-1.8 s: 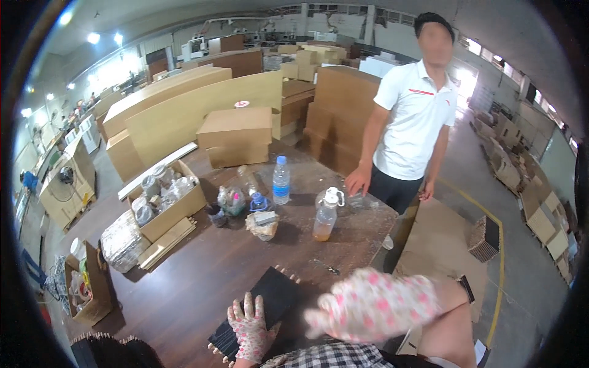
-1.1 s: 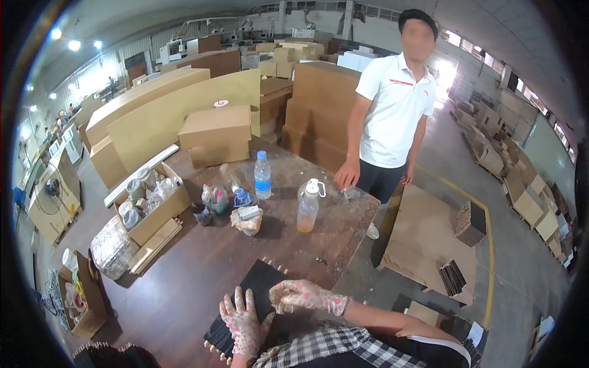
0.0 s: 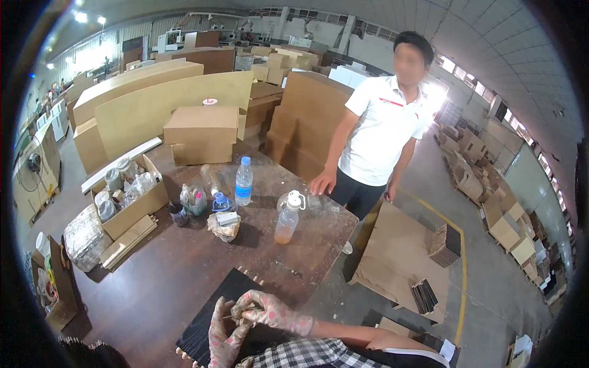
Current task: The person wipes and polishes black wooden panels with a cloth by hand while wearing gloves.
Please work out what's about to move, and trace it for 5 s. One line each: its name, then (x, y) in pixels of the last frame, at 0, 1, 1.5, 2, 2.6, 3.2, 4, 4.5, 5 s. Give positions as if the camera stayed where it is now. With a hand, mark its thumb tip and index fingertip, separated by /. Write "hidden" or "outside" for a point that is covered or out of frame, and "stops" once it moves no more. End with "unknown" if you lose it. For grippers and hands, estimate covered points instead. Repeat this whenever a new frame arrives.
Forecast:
crumpled stained cloth: (241, 313) (240, 317) (239, 315) (235, 319) (304, 224) (288, 198) (287, 205) stops
left hand: (249, 328)/(221, 300) (244, 321)/(232, 308) (241, 322)/(232, 309) (240, 325)/(225, 305) (238, 336)/(209, 302) (238, 339)/(211, 305) stops
right hand: (243, 312)/(238, 308) (243, 324)/(234, 306) (248, 315)/(239, 312) (245, 318)/(230, 310) (297, 223)/(296, 217) (285, 200)/(285, 191) (282, 207)/(286, 201) stops

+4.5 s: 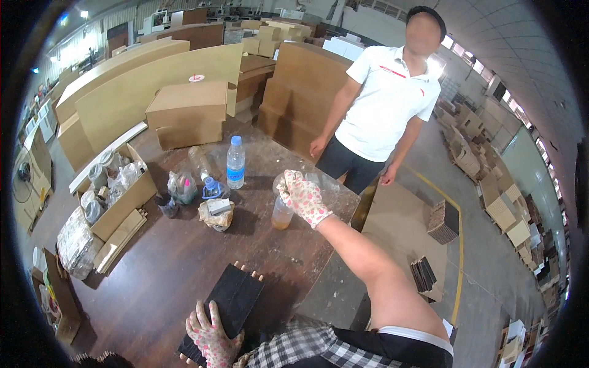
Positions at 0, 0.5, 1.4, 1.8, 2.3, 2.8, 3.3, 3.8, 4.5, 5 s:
crumpled stained cloth: (284, 186) (283, 186) (283, 185) (281, 186) (280, 185) (314, 231) (329, 212) (278, 168) (275, 173) (266, 244)
clear bottle of amber liquid: (283, 209) (282, 209) (283, 208) (283, 210) (281, 210) (296, 195) (293, 193) (274, 193) (272, 202) (274, 197)
right hand: (280, 189)/(286, 176) (278, 187)/(285, 178) (280, 186)/(285, 180) (279, 187)/(285, 181) (278, 185)/(284, 179) (320, 210)/(314, 213) (334, 198)/(332, 199) (274, 169)/(277, 157) (268, 178)/(272, 162) (263, 241)/(260, 230)

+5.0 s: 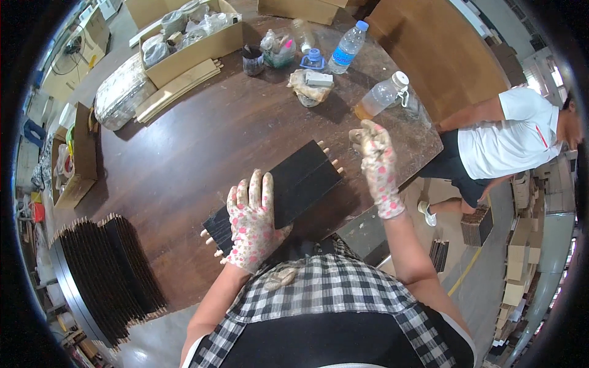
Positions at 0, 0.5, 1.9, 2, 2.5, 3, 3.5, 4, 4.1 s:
crumpled stained cloth: (361, 140) (323, 163) (235, 222) (258, 200) (301, 186) (234, 214) (233, 215) (369, 173) (346, 185)
left hand: (286, 228)/(264, 175) (276, 233)/(245, 184) (255, 247)/(219, 207) (256, 248)/(217, 207) (256, 254)/(210, 211) (259, 252)/(204, 212) (256, 251)/(205, 214) (272, 251)/(240, 192) (272, 246)/(243, 190)
right hand: (362, 135)/(360, 123) (316, 174)/(313, 157) (242, 222)/(233, 215) (266, 205)/(255, 200) (294, 191)/(290, 182) (241, 222)/(229, 211) (245, 223)/(230, 211) (365, 171)/(368, 161) (342, 182)/(344, 172)

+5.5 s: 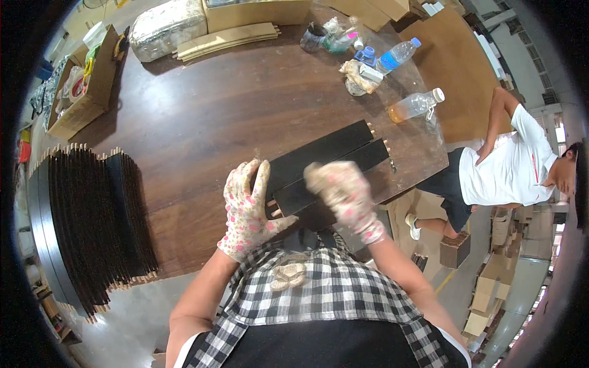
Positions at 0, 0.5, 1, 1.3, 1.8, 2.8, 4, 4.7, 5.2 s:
crumpled stained cloth: (316, 177) (384, 156) (337, 182) (293, 200) (342, 162) (276, 176) (401, 157) (372, 161) (376, 164)
black wooden panel with dowels: (328, 180) (328, 180) (328, 180) (328, 180) (328, 180) (328, 180) (328, 180) (345, 178) (350, 175)
left hand: (291, 219)/(263, 162) (291, 222)/(259, 164) (286, 218)/(255, 165) (288, 216)/(254, 166) (291, 217)/(254, 164) (289, 221)/(241, 161) (278, 220)/(245, 163) (272, 213)/(271, 184) (282, 209)/(284, 173)
right hand: (330, 185)/(326, 175) (386, 147)/(388, 140) (332, 194)/(329, 185) (302, 202)/(295, 195) (337, 167)/(334, 164) (282, 182)/(276, 172) (401, 149)/(400, 145) (374, 152)/(368, 150) (380, 154)/(372, 150)

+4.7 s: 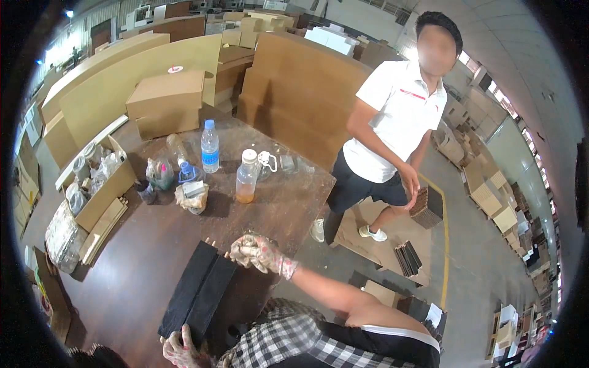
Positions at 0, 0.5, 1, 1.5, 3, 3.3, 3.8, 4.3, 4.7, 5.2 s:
crumpled stained cloth: (245, 255) (247, 256) (240, 231) (216, 211) (261, 264) (246, 249) (208, 249) hidden hidden hidden
black wooden panel with dowels: (211, 299) (213, 294) (200, 300) (185, 301) (190, 280) (203, 272) (192, 287) (184, 301) (193, 284) (196, 280)
left hand: (206, 341)/(185, 324) (212, 333)/(188, 312) (205, 339)/(196, 317) (188, 300)/(219, 308) (189, 310)/(168, 287) (195, 310)/(174, 285) (194, 319)/(170, 300) (189, 341)/(153, 319) (186, 344)/(148, 320) (186, 344)/(146, 321)
right hand: (239, 248)/(235, 249) (243, 247)/(237, 248) (251, 223)/(241, 215) (222, 221)/(213, 207) (253, 250)/(247, 240) (241, 248)/(234, 238) (207, 258)/(198, 247) (197, 284)/(187, 269) (189, 319)/(177, 294) (183, 333)/(167, 314)

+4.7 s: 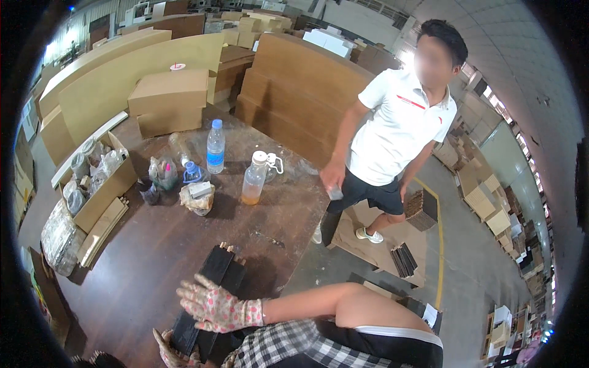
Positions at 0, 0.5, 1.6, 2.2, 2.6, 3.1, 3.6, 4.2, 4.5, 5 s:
crumpled stained cloth: hidden hidden hidden hidden (242, 252) (242, 254) (252, 237) (253, 241) (235, 234) (225, 217)
black wooden panel with dowels: (204, 290) (207, 284) (212, 287) (201, 300) (199, 293) (200, 295) (211, 289) (222, 311) (215, 303) (208, 297)
black wooden panel with dowels: hidden hidden hidden hidden hidden hidden (201, 286) (209, 310) (199, 299) (191, 291)
left hand: (195, 350)/(155, 328) (195, 350)/(152, 329) (197, 346)/(155, 335) (195, 349)/(154, 333) (194, 346)/(167, 328) (193, 345)/(163, 324) (189, 341)/(201, 336) (175, 344)/(213, 330) (199, 315)/(234, 317) (187, 317)/(223, 312)
right hand: (197, 324)/(184, 299) (191, 339)/(173, 320) (183, 358)/(177, 352) (213, 263)/(203, 254) (222, 238)/(218, 234) (221, 238)/(216, 234) (227, 221)/(222, 211) (225, 232)/(221, 229) (215, 218)/(212, 211) (211, 200)/(206, 189)

